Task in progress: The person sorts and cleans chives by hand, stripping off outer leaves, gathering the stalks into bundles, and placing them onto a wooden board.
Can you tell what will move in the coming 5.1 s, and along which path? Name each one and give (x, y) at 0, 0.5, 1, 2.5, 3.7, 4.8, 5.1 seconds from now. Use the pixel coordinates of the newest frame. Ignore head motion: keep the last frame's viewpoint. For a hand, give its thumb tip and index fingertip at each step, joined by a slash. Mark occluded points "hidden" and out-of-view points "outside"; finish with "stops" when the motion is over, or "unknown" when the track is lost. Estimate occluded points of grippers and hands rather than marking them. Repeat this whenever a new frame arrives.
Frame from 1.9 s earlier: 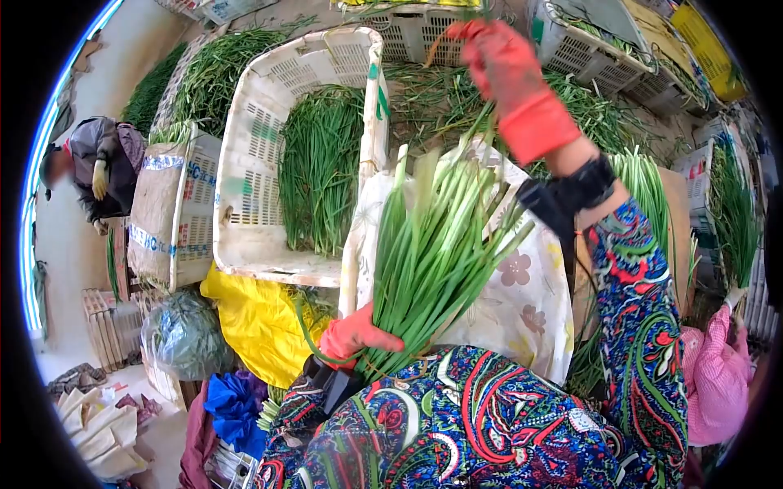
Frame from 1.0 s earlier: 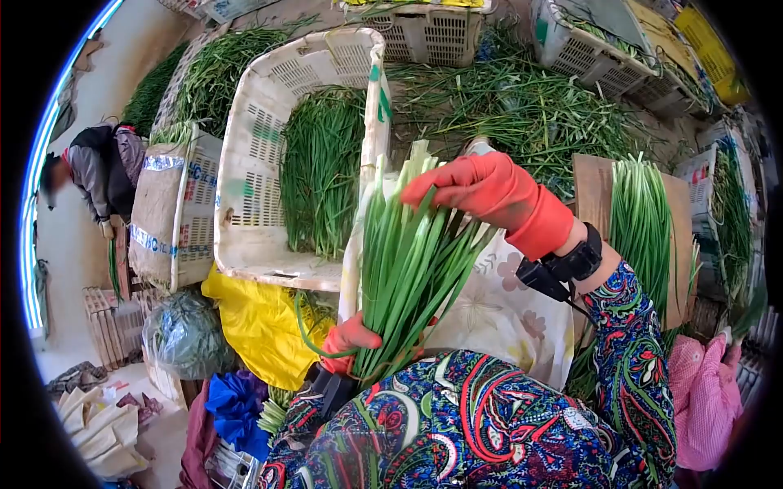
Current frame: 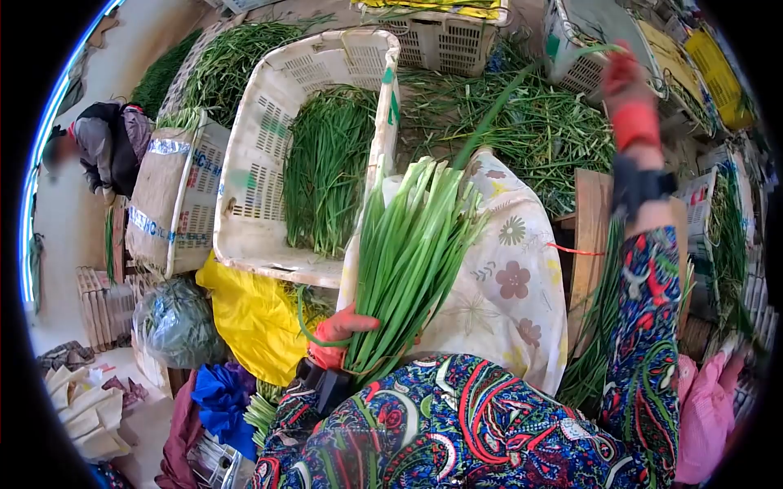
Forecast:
bunch of green chives: (414, 259) (413, 260) (409, 261) (403, 265) (395, 259) (404, 255) (401, 265)
left hand: (374, 326)/(409, 302) (366, 304)/(406, 298) (360, 296)/(395, 295) (386, 315)/(396, 293) (371, 317)/(391, 300) (390, 319)/(396, 283) (394, 324)/(398, 284)
right hand: (607, 58)/(596, 47) (440, 173)/(432, 172) (469, 136)/(454, 145) (421, 226)/(419, 222) (403, 221)/(398, 204) (500, 140)/(504, 128) (428, 203)/(429, 198)

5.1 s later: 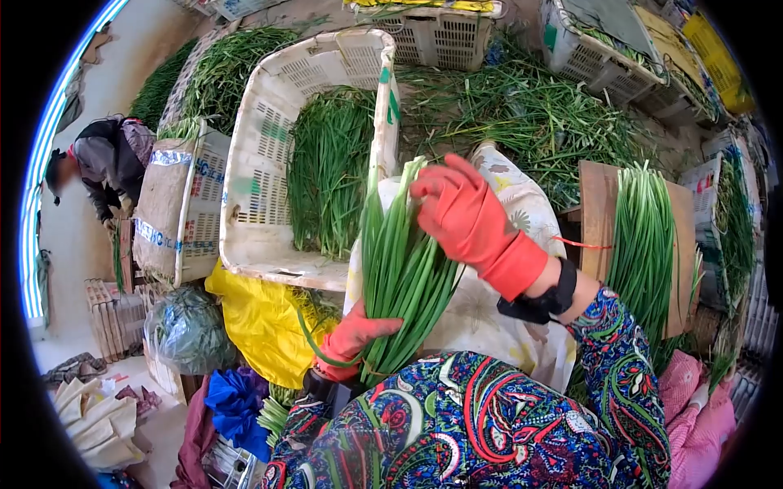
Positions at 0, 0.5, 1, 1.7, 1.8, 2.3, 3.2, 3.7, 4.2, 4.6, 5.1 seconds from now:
bunch of green chives: (404, 269) (398, 257) (407, 260) (406, 264) (406, 265) (418, 266) (417, 264) (423, 254) (445, 250) (626, 29) (600, 39)
left hand: (399, 328)/(402, 287) (373, 319)/(391, 296) (381, 327)/(401, 302) (383, 327)/(402, 296) (384, 329)/(404, 295) (393, 351)/(411, 305) (376, 336)/(398, 300) (398, 311)/(402, 274) (440, 259)/(430, 206) (373, 139)/(379, 96) (455, 208)/(460, 172)
right hand: (428, 206)/(428, 200) (503, 164)/(495, 144) (469, 146)/(466, 139) (452, 241)/(445, 235) (453, 243)/(448, 240) (515, 121)/(511, 113) (531, 90)/(532, 83) (484, 161)/(444, 137) (458, 116)/(435, 88) unknown

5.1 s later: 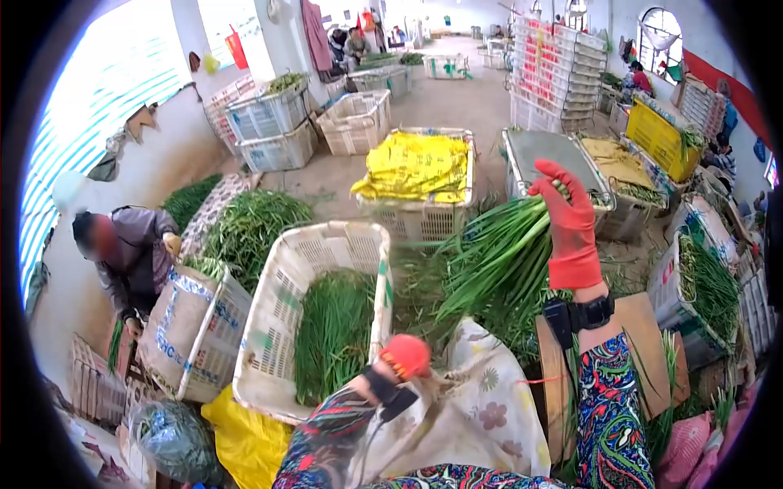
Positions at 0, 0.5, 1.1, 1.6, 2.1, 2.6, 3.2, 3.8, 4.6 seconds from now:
bunch of green chives: (502, 251) (442, 331) (422, 330) (417, 330) (401, 341) (400, 330) (400, 323) (416, 377) (416, 377)
left hand: (435, 367)/(438, 343) (426, 376)/(440, 372) (415, 386)/(426, 386) (412, 406)/(414, 403) (404, 402)/(406, 394) (412, 410)/(411, 394) (396, 396)/(388, 370) (323, 421)/(350, 400) (341, 466)/(349, 450)
right hand: (539, 188)/(538, 167) (415, 412)/(395, 396) (420, 428)/(395, 427) (414, 378)/(406, 362) (424, 410)/(422, 406) (398, 385)/(402, 379) (421, 388)/(415, 397) (477, 321)/(452, 318) (352, 443)/(325, 434)

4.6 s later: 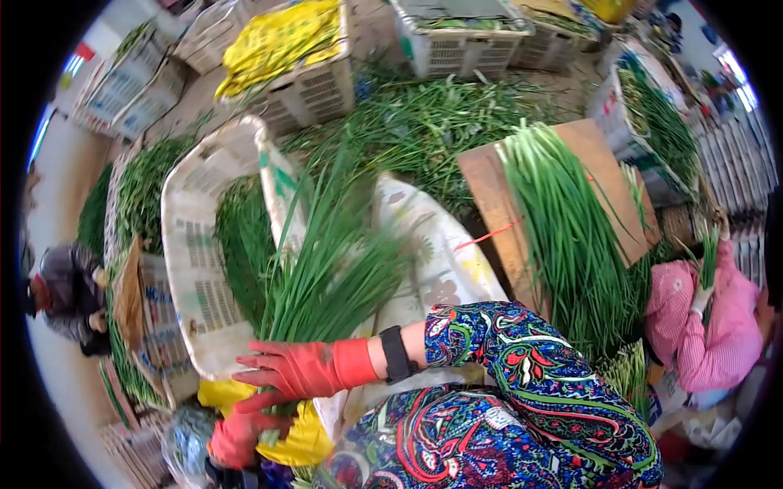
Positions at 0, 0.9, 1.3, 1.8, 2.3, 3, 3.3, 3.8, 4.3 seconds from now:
bunch of green chives: (321, 281) (544, 242) (589, 191) (591, 188) (574, 209) (569, 217) (571, 215) (578, 219) (578, 219)
red tying string: (489, 235) (489, 235) (489, 235) (489, 235) (489, 235) (499, 248) (501, 247) (506, 245) (509, 232)
left hand: (288, 426)/(289, 401) (302, 297)/(335, 260) (471, 194)/(515, 178) (555, 180)/(587, 175) (563, 182)/(589, 172) (558, 189)/(584, 176) (562, 186)/(582, 173) (550, 194)/(584, 185) (493, 238)/(504, 235)
right hand: (282, 398)/(244, 406) (620, 297)/(646, 228) (608, 234)/(632, 199) (594, 218)/(618, 182) (574, 170)/(572, 177) (576, 177)/(580, 194) (584, 163)/(584, 184) (580, 175)/(580, 184) (580, 172)/(581, 182)

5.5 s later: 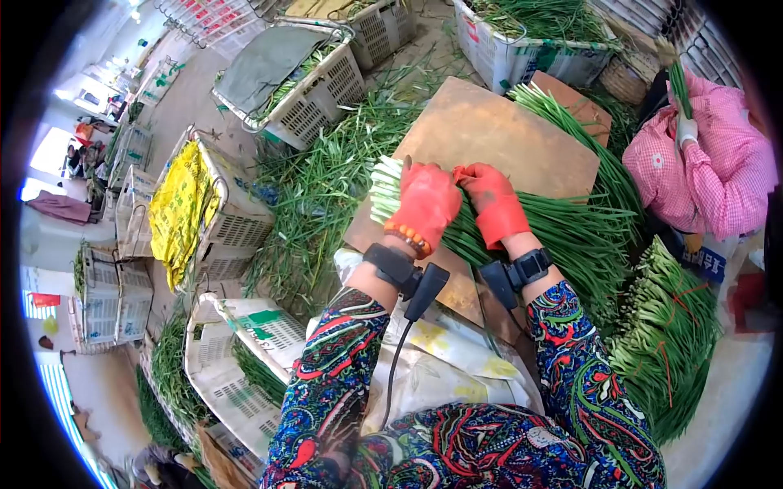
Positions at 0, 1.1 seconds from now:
red tying string: (458, 175) (392, 223)
left hand: (448, 187)/(438, 193) (455, 218)/(452, 197)

